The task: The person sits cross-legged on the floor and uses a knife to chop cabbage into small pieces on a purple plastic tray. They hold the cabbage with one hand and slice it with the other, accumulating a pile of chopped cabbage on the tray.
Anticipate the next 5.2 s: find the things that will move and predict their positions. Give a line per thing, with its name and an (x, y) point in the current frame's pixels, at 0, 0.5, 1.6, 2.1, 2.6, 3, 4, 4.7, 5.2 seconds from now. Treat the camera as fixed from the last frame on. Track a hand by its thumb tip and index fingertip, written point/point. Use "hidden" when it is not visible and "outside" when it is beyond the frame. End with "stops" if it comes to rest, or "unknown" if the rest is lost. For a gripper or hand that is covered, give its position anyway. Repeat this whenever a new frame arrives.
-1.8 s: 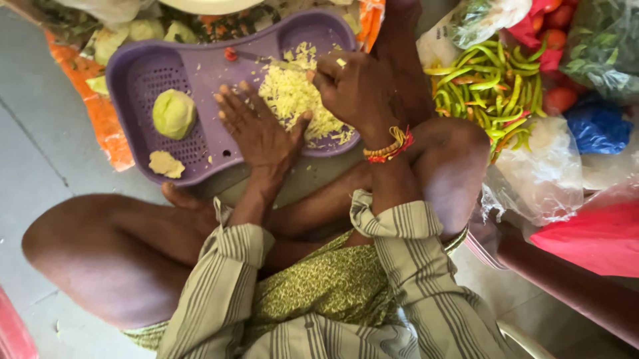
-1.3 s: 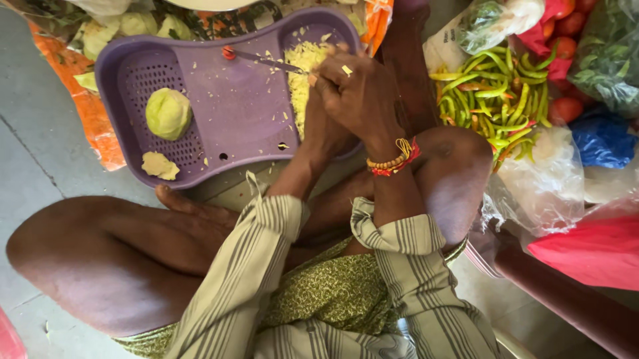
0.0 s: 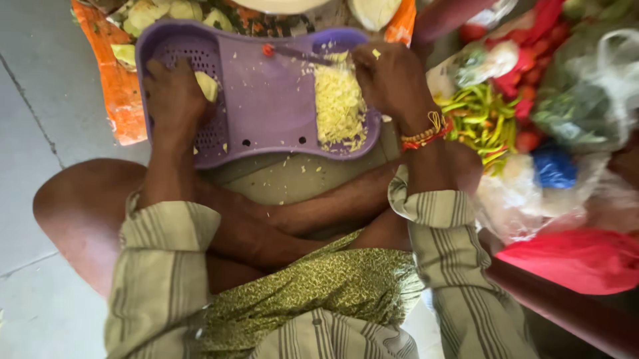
thin knife with red pivot: (312, 59) (309, 79) (287, 98) hidden hidden hidden (276, 86) stops
small cabbage head: (203, 88) (207, 91) (204, 106) (277, 106) (279, 108) (279, 120) (251, 107) stops
large pale cabbage leaf: hidden hidden hidden hidden hidden (306, 111) (342, 96) (364, 91) (322, 110)
small green cabbage leaf scrap: hidden hidden hidden hidden hidden (291, 163) (291, 163) (284, 156) (174, 136)
left hand: (208, 100)/(187, 71) (180, 74)/(160, 52) (222, 118)/(185, 97) (278, 121)/(273, 89) (278, 110)/(270, 98) (269, 98)/(267, 102) (229, 79)/(220, 87) (262, 166)/(256, 159) (247, 91)/(253, 94)
right hand: (357, 70)/(355, 63) (335, 112)/(338, 108) (302, 139)/(306, 126) (293, 111)/(295, 90) (298, 112)/(307, 96) (293, 126)/(298, 104) (359, 96)/(362, 75) (380, 93)/(383, 75) (335, 111)/(339, 89)

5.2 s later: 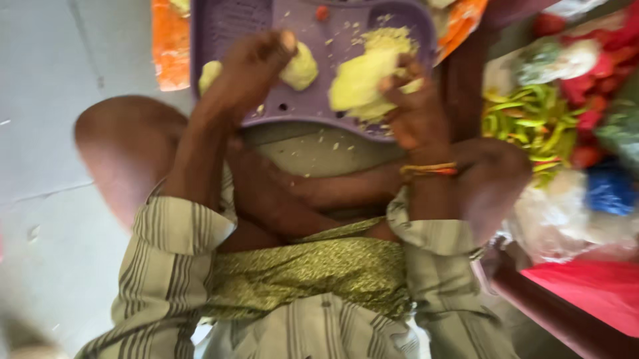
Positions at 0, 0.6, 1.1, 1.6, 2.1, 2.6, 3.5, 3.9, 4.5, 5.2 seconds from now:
large pale cabbage leaf: (365, 80) (322, 72) (316, 59) (333, 72) (334, 80) (332, 77) (392, 77) (345, 74) (335, 78) (379, 63)
left hand: (292, 43)/(296, 49) (313, 68)/(316, 50) (312, 56)/(317, 49) (339, 78)/(335, 71) (322, 74)/(316, 70) (316, 68)/(311, 71) (308, 53)/(305, 56) (324, 61)/(336, 76) (332, 76)/(326, 56) (312, 90)/(316, 77)
right hand: (381, 83)/(389, 60) (360, 102)/(374, 54) (352, 86)/(359, 77) (344, 89)/(352, 79) (340, 75)/(346, 65) (332, 68)/(336, 61) (398, 61)/(403, 50) (354, 61)/(359, 49) (348, 69)/(350, 56) (367, 61)/(371, 59)

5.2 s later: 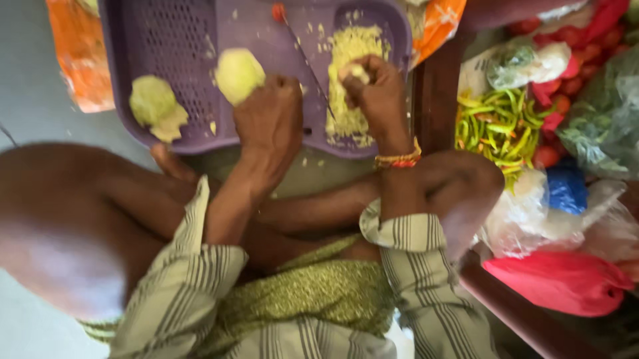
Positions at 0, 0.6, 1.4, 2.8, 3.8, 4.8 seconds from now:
large pale cabbage leaf: (355, 74) (307, 62) (323, 58) (305, 74) (310, 78) (304, 80)
left hand: (283, 106)/(286, 91) (272, 84)/(275, 81) (290, 69)/(290, 61) (292, 73)/(288, 70) (306, 78)/(301, 71) (295, 65)/(297, 65)
right hand: (342, 71)/(345, 68) (326, 61)/(325, 54) (345, 56)/(343, 47) (328, 60)/(324, 52) (316, 73)/(315, 62) (310, 77)/(310, 66)

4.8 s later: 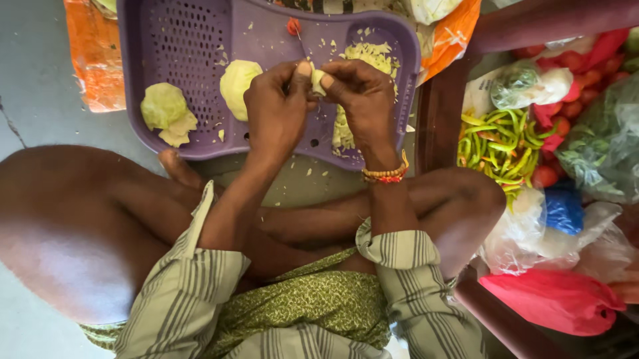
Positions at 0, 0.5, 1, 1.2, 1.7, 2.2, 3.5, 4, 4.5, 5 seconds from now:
left hand: (309, 66)/(311, 66) (308, 78)/(301, 73) (307, 76)/(307, 82) (304, 79)/(303, 88) (311, 80)/(314, 77) (315, 78)/(321, 66) (317, 84)/(310, 71) (310, 78)/(308, 66) (310, 89)/(308, 79) (312, 91)/(311, 77)

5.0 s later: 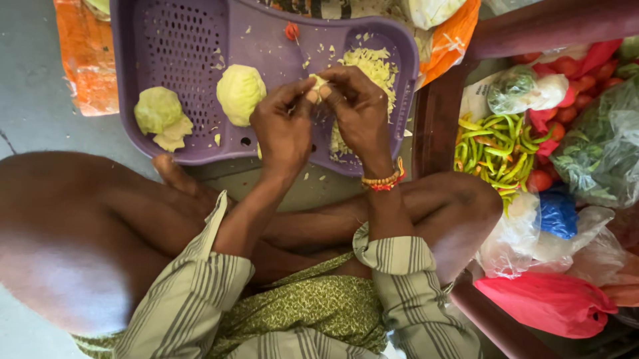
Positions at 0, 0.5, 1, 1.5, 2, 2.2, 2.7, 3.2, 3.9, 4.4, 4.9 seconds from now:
large pale cabbage leaf: (318, 87) (314, 82) (324, 94) (315, 94) (314, 99) (318, 105) hidden hidden hidden hidden hidden
torn pale cabbage leaf: hidden hidden hidden hidden hidden hidden hidden (296, 140) (316, 125) (339, 102) (336, 106)
left hand: (312, 94)/(311, 80) (310, 83)/(305, 74) (311, 98)/(310, 91) (313, 91)/(310, 79) (311, 88)/(303, 78) (309, 96)/(304, 81) (345, 95)/(344, 66) (261, 152)/(260, 135) (302, 134)/(301, 133) (296, 95)/(288, 106) (301, 115)/(299, 112)
right hand: (322, 87)/(323, 74) (320, 79)/(318, 67) (333, 84)/(331, 74) (317, 93)/(320, 87) (317, 91)/(320, 91) (323, 101)/(325, 99) (393, 90)/(399, 81) (293, 162)/(304, 131) (336, 111)/(331, 99) (333, 114)/(334, 98) (343, 108)/(347, 90)

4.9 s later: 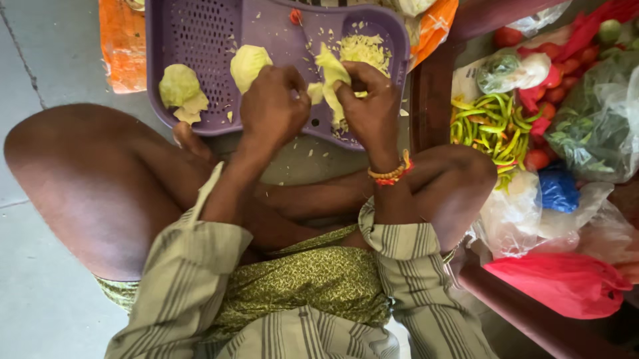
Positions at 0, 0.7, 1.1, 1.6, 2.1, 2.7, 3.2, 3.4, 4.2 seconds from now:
torn pale cabbage leaf: (332, 80) (310, 80) (316, 80) (328, 86) (322, 76) (328, 67) (325, 81) (317, 76) (328, 81)
left hand: (300, 90)/(299, 88) (317, 81)/(314, 66) (313, 81)/(310, 70) (308, 87)/(305, 79) (311, 81)/(303, 74) (324, 79)/(311, 74) (318, 79)/(317, 66) (309, 70)/(304, 63) (315, 77)/(311, 67)
right hand: (337, 82)/(340, 65) (324, 93)/(327, 61) (330, 77)/(333, 65) (336, 84)/(341, 73) (339, 75)/(346, 72) (330, 77)/(339, 64) (335, 71)/(336, 71) (321, 60)/(325, 64) (343, 74)/(349, 73)

